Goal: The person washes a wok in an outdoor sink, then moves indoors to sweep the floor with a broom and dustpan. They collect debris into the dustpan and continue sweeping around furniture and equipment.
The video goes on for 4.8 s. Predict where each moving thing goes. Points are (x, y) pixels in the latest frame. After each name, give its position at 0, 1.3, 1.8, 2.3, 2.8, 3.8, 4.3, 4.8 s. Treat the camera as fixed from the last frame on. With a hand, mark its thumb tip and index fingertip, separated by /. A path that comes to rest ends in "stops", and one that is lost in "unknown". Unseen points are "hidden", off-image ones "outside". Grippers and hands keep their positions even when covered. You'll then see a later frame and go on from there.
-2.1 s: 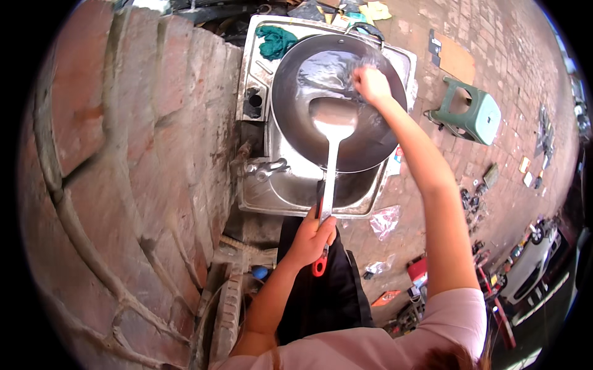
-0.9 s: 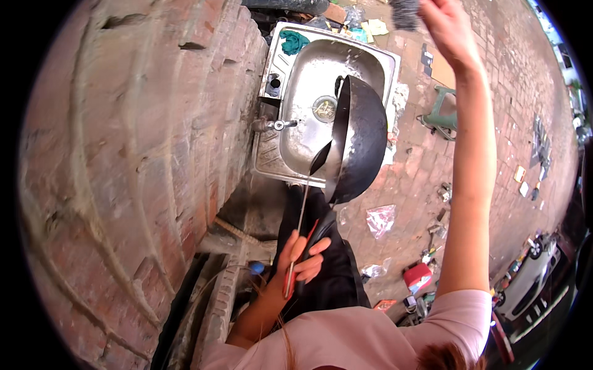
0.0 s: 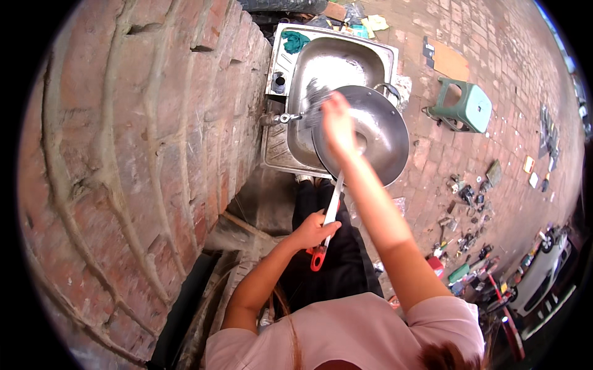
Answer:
black wok with red handle: (365, 135) (337, 136) (338, 135) (356, 150) (384, 103) (378, 116) (335, 271) (196, 309)
metal spatula with red grip: (336, 194) (312, 195) (316, 189) (333, 203) (329, 154) (344, 218) (324, 275) (225, 320)
steel wool scrubber: (317, 102) (276, 113) (303, 117) (412, 105) (471, 79) (486, 155) (445, 154) (273, 208)
left hand: (337, 225)/(330, 234) (322, 227)/(321, 229) (322, 224)/(323, 224) (327, 244)/(319, 245) (324, 187)/(317, 192) (344, 198)/(344, 222) (335, 278)/(344, 289) (226, 320)/(235, 324)
right hand: (328, 103)/(329, 93) (281, 110)/(283, 107) (313, 107)/(311, 108) (414, 99)/(409, 97) (477, 73)/(470, 70) (486, 146)/(481, 139) (448, 153)/(438, 151) (265, 202)/(260, 206)

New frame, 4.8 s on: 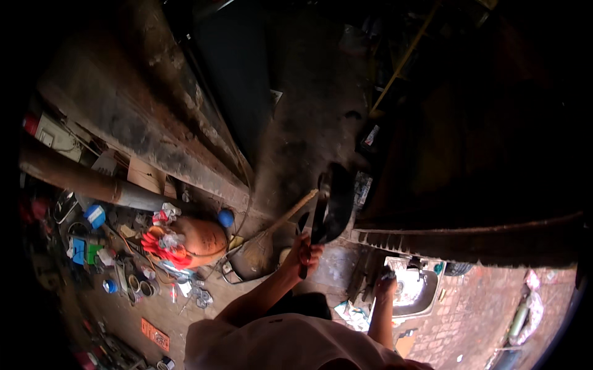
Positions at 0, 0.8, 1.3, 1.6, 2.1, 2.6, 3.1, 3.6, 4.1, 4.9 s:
black wok with red handle: (334, 203) (341, 24) outside outside outside outside outside stops
metal spatula with red grip: (304, 231) (341, 40) outside outside outside outside outside outside outside outside
steel wool scrubber: (387, 276) (412, 126) (394, 64) (370, 32) outside outside outside (182, 4) (187, 1) (187, 1)
round metal wok lid: hidden hidden (150, 12) (150, 12) (150, 12) (150, 12) (150, 12) (150, 12) (150, 12) outside
left hand: (304, 233)/(303, 247) (349, 37)/(353, 43) outside outside outside outside outside outside outside outside
right hand: (392, 272)/(388, 267) (413, 127)/(411, 126) (394, 64)/(392, 66) (375, 32)/(371, 32) outside outside outside (184, 7)/(179, 7) (165, 10)/(155, 12) outside/(119, 1)

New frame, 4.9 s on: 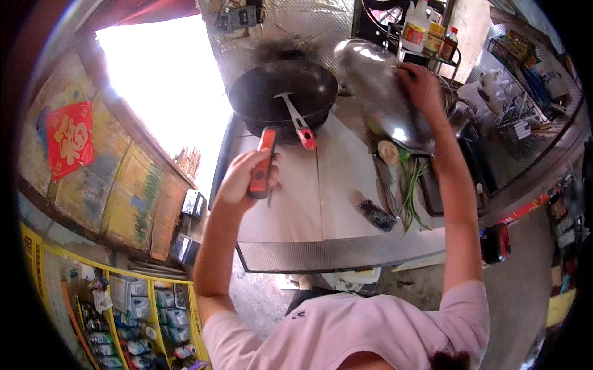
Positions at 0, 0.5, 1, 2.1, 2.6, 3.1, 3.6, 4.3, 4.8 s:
black wok with red handle: (284, 93) (287, 111) (287, 111) (287, 111) (287, 111) hidden hidden hidden hidden
round metal wok lid: (385, 94) (291, 90) (284, 90) (284, 90) (284, 90) hidden hidden hidden hidden
straw broom: (243, 177) (243, 177) (243, 177) (243, 177) (243, 177) (243, 177) (243, 177) (241, 173) (242, 146)
left hand: (261, 149)/(270, 155) (247, 176)/(270, 173) (247, 229)/(255, 224) (199, 364)/(199, 361) (147, 322)/(149, 320) (145, 226)/(147, 224) (173, 200)/(175, 201) (177, 202)/(179, 202) (177, 164)/(179, 164)
right hand: (397, 74)/(398, 70) (282, 70)/(291, 60) (378, 222)/(381, 211) (316, 220)/(314, 217) (208, 233)/(208, 232) (221, 191)/(220, 190) (238, 178)/(234, 185) (227, 193)/(228, 196) (249, 148)/(257, 148)

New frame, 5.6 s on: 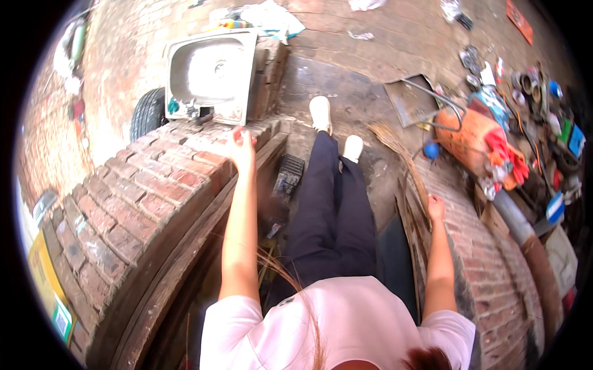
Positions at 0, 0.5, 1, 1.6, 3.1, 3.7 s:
metal tap handle: (196, 115) (184, 114) (189, 108) (193, 113) (193, 113) hidden
left hand: (247, 132)/(241, 129) (188, 110)/(188, 114) (189, 110)/(196, 112) (218, 115)/(224, 109) (206, 81)/(214, 76) outside
right hand: (429, 195)/(430, 196) (297, 60)/(276, 69) (225, 78)/(221, 90) (210, 95)/(209, 102) (202, 70)/(205, 70) outside

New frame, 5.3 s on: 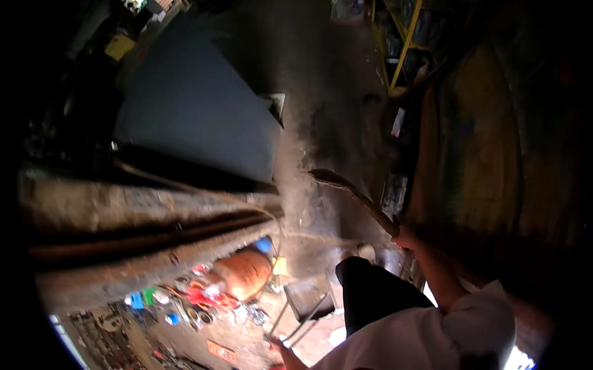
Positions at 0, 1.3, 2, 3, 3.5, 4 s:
straw broom: (359, 197) (349, 24) outside outside outside outside
long-handled metal dustpan: (309, 298) (312, 213) (305, 105) (237, 43) (199, 36) (188, 34)
left hand: (268, 336)/(273, 335) (282, 157)/(288, 160) (293, 104)/(298, 108) (216, 29)/(218, 32) (185, 22)/(189, 23) (169, 28)/(172, 26)
right hand: (391, 241)/(394, 238) (359, 31)/(361, 33) outside outside outside outside

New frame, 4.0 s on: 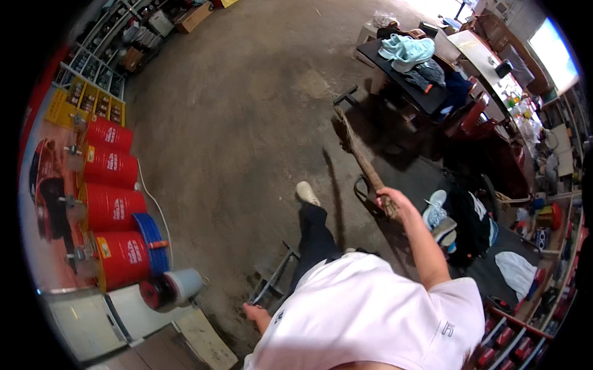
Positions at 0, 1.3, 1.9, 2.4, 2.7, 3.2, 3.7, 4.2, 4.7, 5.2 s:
straw broom: (364, 163) (282, 5) outside outside outside outside outside outside outside outside
long-handled metal dustpan: (276, 273) (224, 83) (219, 40) (221, 16) outside outside outside outside outside outside
left hand: (244, 302)/(251, 304) (193, 95)/(198, 97) (197, 47)/(200, 48) (200, 20)/(201, 21) outside outside outside outside outside outside
right hand: (378, 192)/(378, 196) (288, 11)/(288, 13) (283, 0)/(282, 1) outside outside outside outside outside outside outside

